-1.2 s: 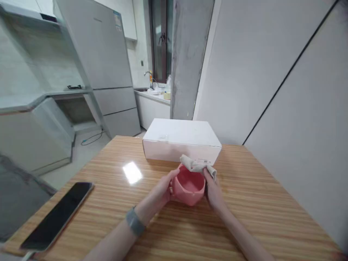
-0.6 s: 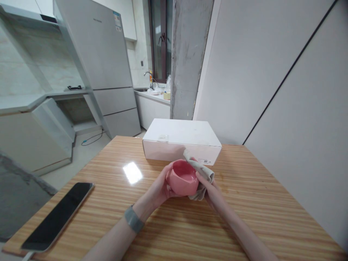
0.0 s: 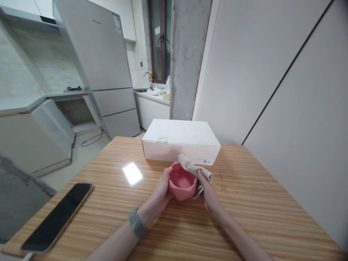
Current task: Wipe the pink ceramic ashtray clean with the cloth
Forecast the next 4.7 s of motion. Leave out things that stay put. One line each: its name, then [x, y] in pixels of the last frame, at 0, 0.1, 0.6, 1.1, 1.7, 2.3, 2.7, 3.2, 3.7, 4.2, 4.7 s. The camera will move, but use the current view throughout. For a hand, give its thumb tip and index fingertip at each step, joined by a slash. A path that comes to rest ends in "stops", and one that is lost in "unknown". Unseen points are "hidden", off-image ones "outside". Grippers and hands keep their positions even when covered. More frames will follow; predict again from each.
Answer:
pink ceramic ashtray: [182, 182] [180, 179] [185, 185] [183, 175] [185, 177] [187, 180] [190, 186] [188, 179] [185, 177] [190, 188] [190, 181]
light grey cloth: [197, 172] [195, 174] [198, 172] [199, 173] [199, 171] [200, 168] [200, 168] [202, 169] [199, 170] [199, 168] [204, 169]
left hand: [173, 166]/[182, 167] [171, 166]/[179, 164] [176, 170]/[182, 176] [176, 169]/[182, 169] [176, 170]/[183, 169] [179, 173]/[181, 178] [177, 171]/[184, 180] [180, 172]/[186, 173] [179, 172]/[183, 172] [178, 175]/[182, 181] [179, 171]/[185, 176]
right hand: [197, 170]/[190, 167] [193, 173]/[190, 167] [199, 170]/[195, 167] [200, 171]/[195, 165] [199, 171]/[194, 168] [201, 170]/[196, 166] [204, 168]/[199, 166] [202, 170]/[197, 165] [200, 169]/[194, 166] [203, 167]/[197, 165] [206, 169]/[201, 165]

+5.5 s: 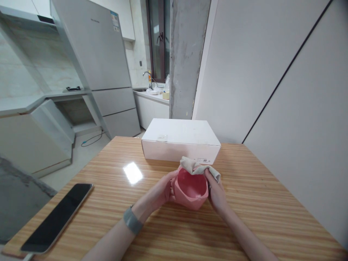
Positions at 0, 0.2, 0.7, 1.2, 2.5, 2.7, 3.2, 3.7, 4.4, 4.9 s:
pink ceramic ashtray: [191, 189] [189, 187] [189, 192] [185, 180] [188, 179] [194, 184] [191, 181] [187, 177] stops
left hand: [179, 173]/[185, 180] [179, 174]/[183, 178] [181, 174]/[189, 178] [179, 171]/[184, 170] [179, 174]/[182, 175] [181, 173]/[189, 179] [182, 175]/[184, 173] [181, 174]/[183, 176] [181, 172]/[187, 172] [179, 173]/[182, 178]
right hand: [206, 168]/[199, 167] [202, 168]/[196, 167] [202, 168]/[196, 168] [197, 173]/[193, 168] [203, 169]/[197, 166] [207, 166]/[202, 165] [205, 167]/[199, 165] [201, 168]/[197, 165] stops

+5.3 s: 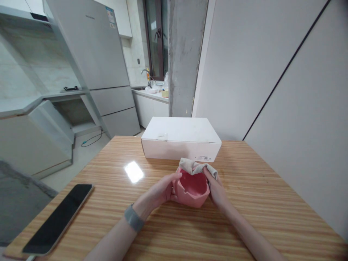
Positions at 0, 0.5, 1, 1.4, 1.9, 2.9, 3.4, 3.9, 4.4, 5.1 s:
pink ceramic ashtray: [192, 188] [192, 182] [190, 179] [192, 182] [189, 177] [185, 170] [188, 171] [185, 173] [192, 172] [191, 170]
light grey cloth: [198, 167] [202, 166] [200, 165] [203, 164] [208, 164] [206, 171] [206, 168] [205, 171] [209, 168] [208, 168]
left hand: [181, 173]/[185, 181] [180, 170]/[188, 175] [183, 175]/[186, 175] [182, 173]/[187, 176] [174, 165]/[187, 166] [171, 164]/[177, 164] [180, 171]/[184, 165] [175, 165]/[172, 159] [180, 170]/[179, 159] [174, 165]/[178, 160]
right hand: [204, 166]/[198, 166] [205, 168]/[200, 165] [202, 168]/[198, 164] [206, 165]/[201, 162] [211, 160]/[203, 158] [208, 165]/[200, 161] [208, 163]/[196, 162] [206, 166]/[200, 161] [211, 162]/[202, 160] [211, 163]/[204, 159]

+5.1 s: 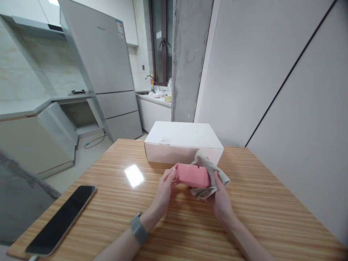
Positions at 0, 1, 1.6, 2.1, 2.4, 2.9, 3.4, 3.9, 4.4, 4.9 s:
pink ceramic ashtray: [192, 175] [193, 176] [188, 173] [193, 177] [193, 182] [185, 177] [192, 180] [188, 176] [191, 178] [185, 179]
light grey cloth: [210, 174] [211, 175] [208, 177] [211, 174] [210, 175] [205, 179] [210, 177] [209, 178] [210, 178] [205, 180]
left hand: [176, 170]/[180, 165] [176, 170]/[180, 163] [181, 172]/[182, 165] [178, 171]/[178, 161] [184, 181]/[186, 167] [174, 169]/[178, 165] [181, 176]/[183, 166] [174, 168]/[184, 167] [182, 175]/[185, 169] [181, 174]/[173, 165]
right hand: [213, 170]/[206, 165] [213, 169]/[204, 166] [212, 169]/[202, 167] [212, 169]/[201, 165] [209, 169]/[196, 167] [208, 172]/[201, 165] [211, 170]/[200, 165] [213, 171]/[206, 164] [211, 170]/[202, 163] [208, 172]/[201, 163]

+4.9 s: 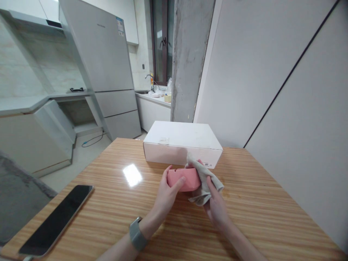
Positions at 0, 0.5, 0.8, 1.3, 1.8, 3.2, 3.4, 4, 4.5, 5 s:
pink ceramic ashtray: [184, 180] [194, 181] [185, 180] [196, 178] [186, 179] [182, 176] [184, 178] [189, 178] [185, 178] [189, 179]
light grey cloth: [204, 181] [211, 176] [207, 180] [213, 175] [208, 180] [205, 179] [205, 179] [208, 181] stops
left hand: [180, 174]/[172, 165] [182, 178]/[184, 167] [182, 177]/[173, 165] [183, 175]/[180, 164] [185, 180]/[171, 165] [178, 170]/[174, 167] [178, 169]/[173, 169] [178, 172]/[187, 172] [178, 171]/[179, 167] [182, 177]/[185, 168]
right hand: [208, 172]/[200, 163] [214, 171]/[204, 164] [211, 173]/[205, 163] [216, 170]/[208, 162] [212, 172]/[207, 162] [209, 170]/[205, 160] [208, 170]/[203, 161] [210, 169]/[200, 164] [210, 170]/[203, 162] [210, 169]/[201, 161]

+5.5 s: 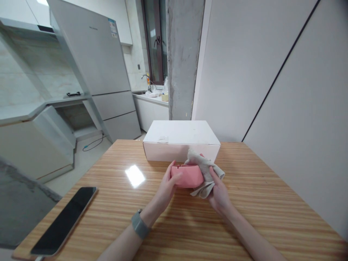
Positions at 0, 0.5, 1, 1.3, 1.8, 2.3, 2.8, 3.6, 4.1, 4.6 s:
pink ceramic ashtray: [187, 176] [190, 179] [186, 176] [192, 190] [189, 188] [185, 177] [182, 172] stops
left hand: [181, 172]/[176, 161] [185, 178]/[181, 163] [177, 169]/[183, 169] [183, 181]/[196, 192] [178, 169]/[194, 178] [171, 164]/[189, 170] [179, 171]/[177, 160] [177, 168]/[178, 163] [174, 166]/[174, 157] [184, 177]/[176, 159]
right hand: [209, 164]/[203, 157] [210, 163]/[202, 160] [211, 167]/[202, 161] [207, 170]/[199, 162] [203, 170]/[197, 166] [201, 170]/[195, 163] [201, 169]/[194, 166] [202, 166]/[191, 167] [203, 166]/[193, 164] [200, 167]/[192, 166]

